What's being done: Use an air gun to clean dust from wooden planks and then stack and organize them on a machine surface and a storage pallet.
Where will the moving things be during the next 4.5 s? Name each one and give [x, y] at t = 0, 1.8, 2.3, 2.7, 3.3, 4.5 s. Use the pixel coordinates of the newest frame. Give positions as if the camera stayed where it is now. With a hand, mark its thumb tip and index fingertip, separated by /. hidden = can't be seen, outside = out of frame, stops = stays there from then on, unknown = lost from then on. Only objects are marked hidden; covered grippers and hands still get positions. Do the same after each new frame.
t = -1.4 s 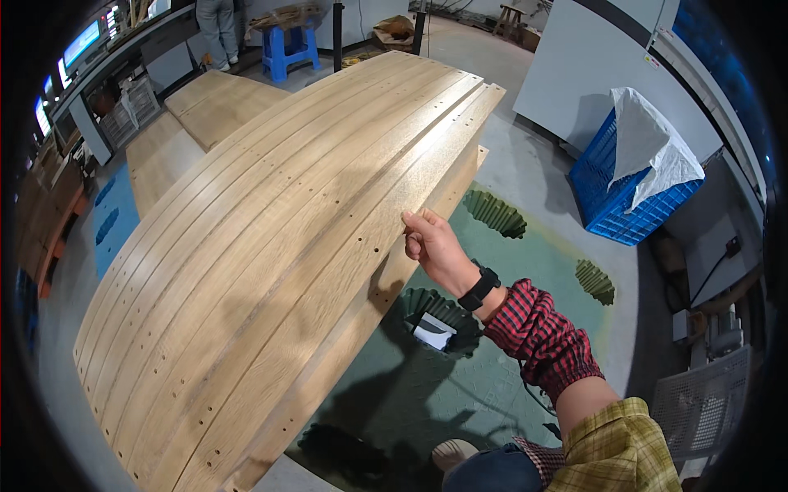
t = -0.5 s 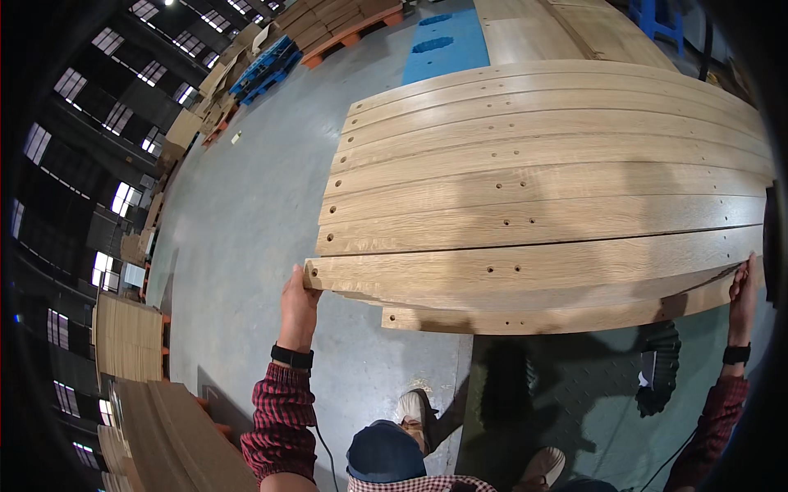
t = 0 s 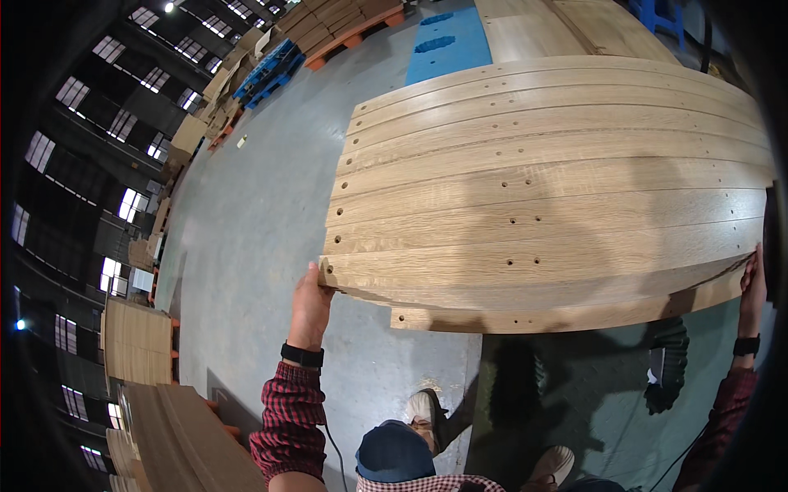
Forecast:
drilled wooden plank: [542, 255] [644, 257] stops
left hand: [309, 263]/[330, 262] [400, 321]/[395, 315] [396, 324]/[397, 320] [412, 427]/[416, 423] outside outside/[352, 476]
right hand: [759, 251]/[753, 257] [671, 300]/[669, 294] [677, 304]/[676, 299] outside outside outside

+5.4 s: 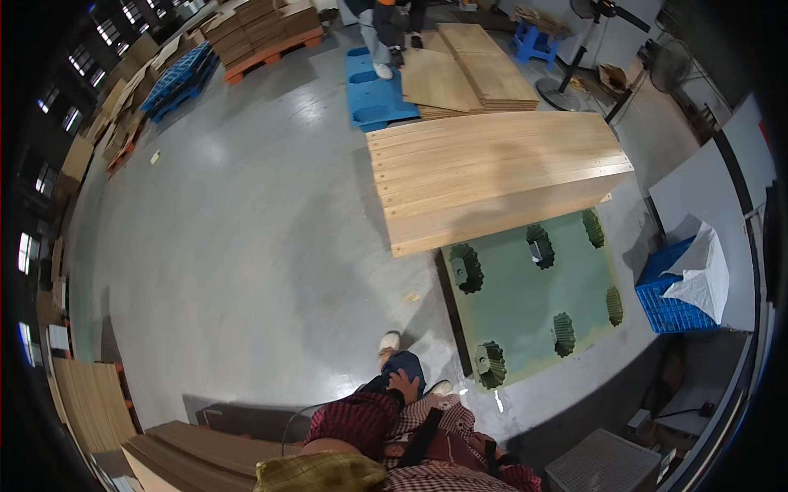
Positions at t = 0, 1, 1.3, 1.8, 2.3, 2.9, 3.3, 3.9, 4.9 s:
left hand: [420, 396]/[415, 376] [328, 382]/[329, 381] [320, 376]/[321, 376] [308, 368]/[302, 352] [283, 369]/[278, 352] [279, 364]/[275, 345] stops
right hand: [467, 442]/[471, 438] [366, 419]/[360, 427] [373, 417]/[372, 418] [406, 309]/[419, 305] [403, 236]/[412, 239] [409, 242]/[411, 243] [406, 244]/[408, 243] [404, 245]/[413, 243] [406, 251]/[406, 250]

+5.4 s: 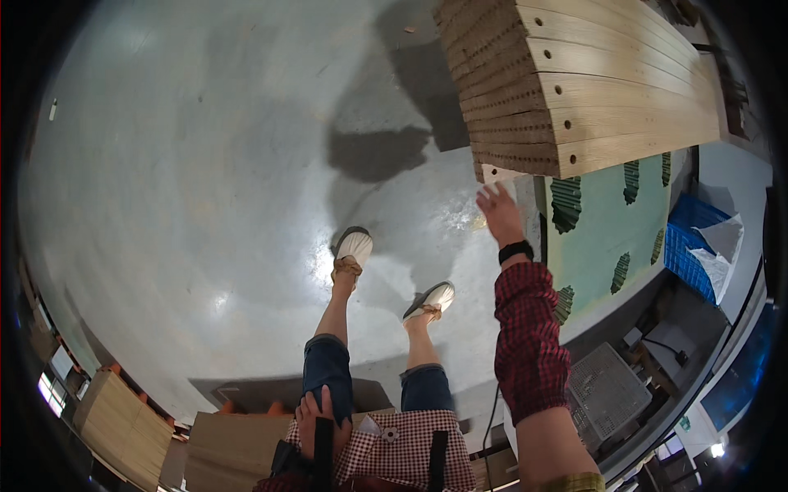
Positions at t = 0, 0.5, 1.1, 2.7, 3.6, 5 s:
left hand: [344, 422]/[321, 387] [337, 415]/[312, 383] [341, 403]/[318, 367] [529, 385]/[518, 365] [613, 369]/[613, 366] [709, 311]/[707, 313]
right hand: [488, 193]/[493, 180] [390, 306]/[389, 299] [428, 365]/[426, 358] [481, 452]/[476, 448] [623, 414]/[623, 408] [653, 424]/[651, 429]

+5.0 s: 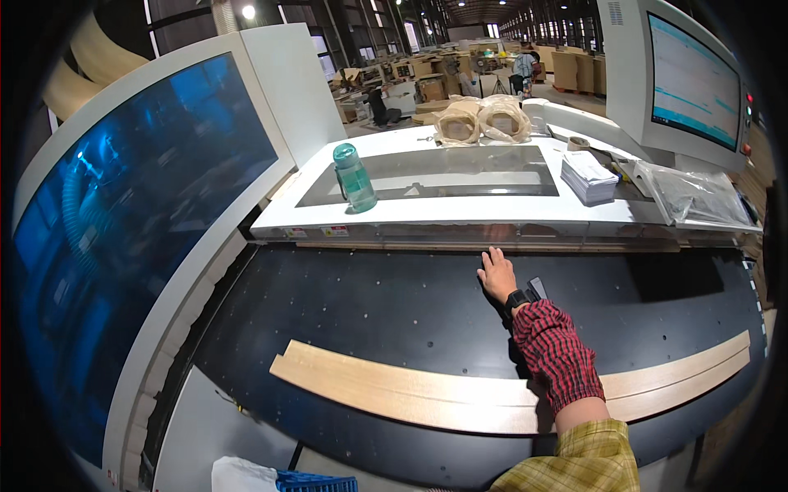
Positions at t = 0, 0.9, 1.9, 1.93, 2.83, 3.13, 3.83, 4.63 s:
drilled wooden plank: [474, 247] [485, 321] [432, 350] stops
plain wooden plank: [523, 421] [523, 421] [523, 421] [523, 421] [499, 430] [493, 428] [466, 346] [476, 286]
left hand: outside [256, 434]/[260, 435] [332, 320]/[337, 298] [353, 330]/[359, 305] [379, 411]/[391, 377] [370, 424]/[381, 401] [331, 334]/[343, 305] [376, 308]/[371, 283]
right hand: [478, 271]/[484, 253] [507, 335]/[508, 309] [521, 411]/[535, 392] [522, 402]/[535, 383] [548, 440]/[563, 405] [555, 451]/[553, 423] [568, 344]/[565, 332] [600, 310]/[600, 298]

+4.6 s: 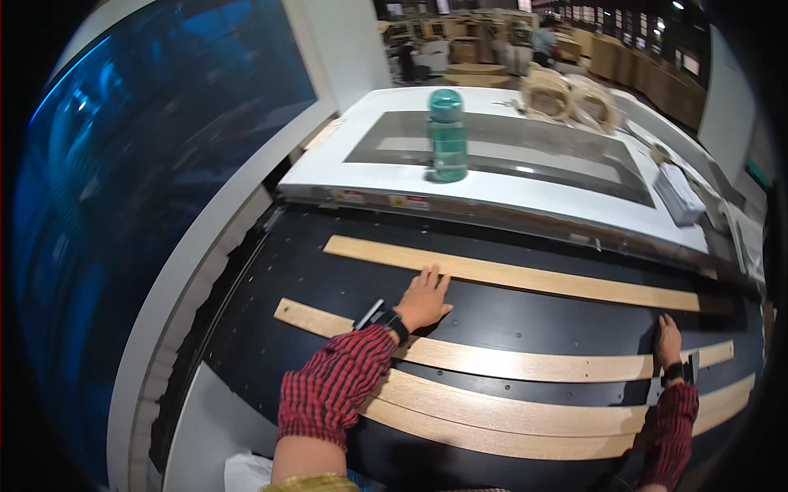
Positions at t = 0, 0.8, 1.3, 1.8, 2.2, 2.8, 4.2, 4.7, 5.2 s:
plain wooden plank: [542, 280] [516, 261] [490, 239] [479, 233] [481, 237] [498, 233] [482, 229] [477, 223] [473, 217]
left hand: [449, 307]/[444, 274] [467, 294]/[462, 262] [423, 246]/[410, 227] [407, 235]/[397, 220] [411, 277]/[407, 250] [298, 402]/[288, 383] stops
right hand: [662, 329]/[663, 316] [629, 299]/[632, 285] [573, 278]/[574, 260] [560, 261]/[562, 250] [555, 264]/[558, 253] [528, 263]/[537, 246] [527, 259]/[540, 243] unknown

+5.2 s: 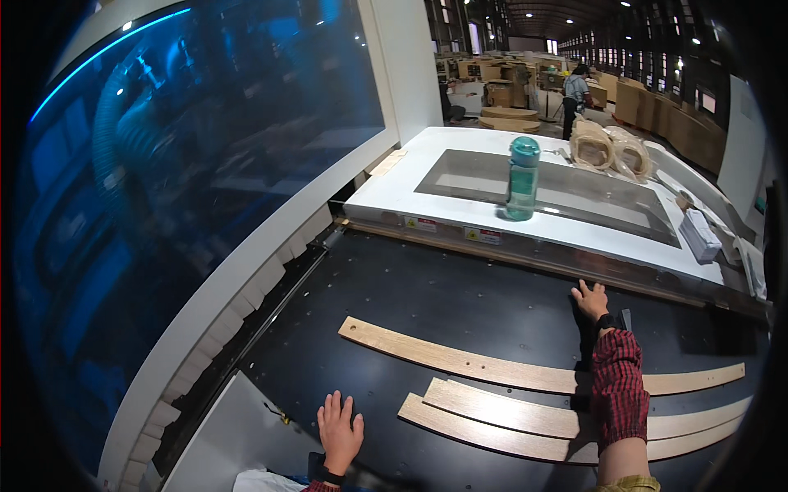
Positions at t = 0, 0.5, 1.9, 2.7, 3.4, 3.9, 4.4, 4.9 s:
drilled wooden plank: [557, 380] [601, 379] [570, 366] [570, 366] [564, 361] [562, 358] [575, 362] [612, 373]
brass air gun with coiled hose: hidden hidden hidden [362, 472] [487, 489] [497, 488] [624, 479] hidden
left hand: [359, 418]/[349, 401] [352, 397]/[347, 379] [281, 410]/[281, 410] [306, 407]/[325, 432] [436, 350]/[433, 328] [433, 347]/[441, 316] [469, 360]/[478, 331] [563, 384]/[567, 356]
right hand: [572, 291]/[581, 281] [598, 391]/[597, 368] [438, 485]/[438, 470] outside/[378, 458] outside outside [615, 491]/outside unknown

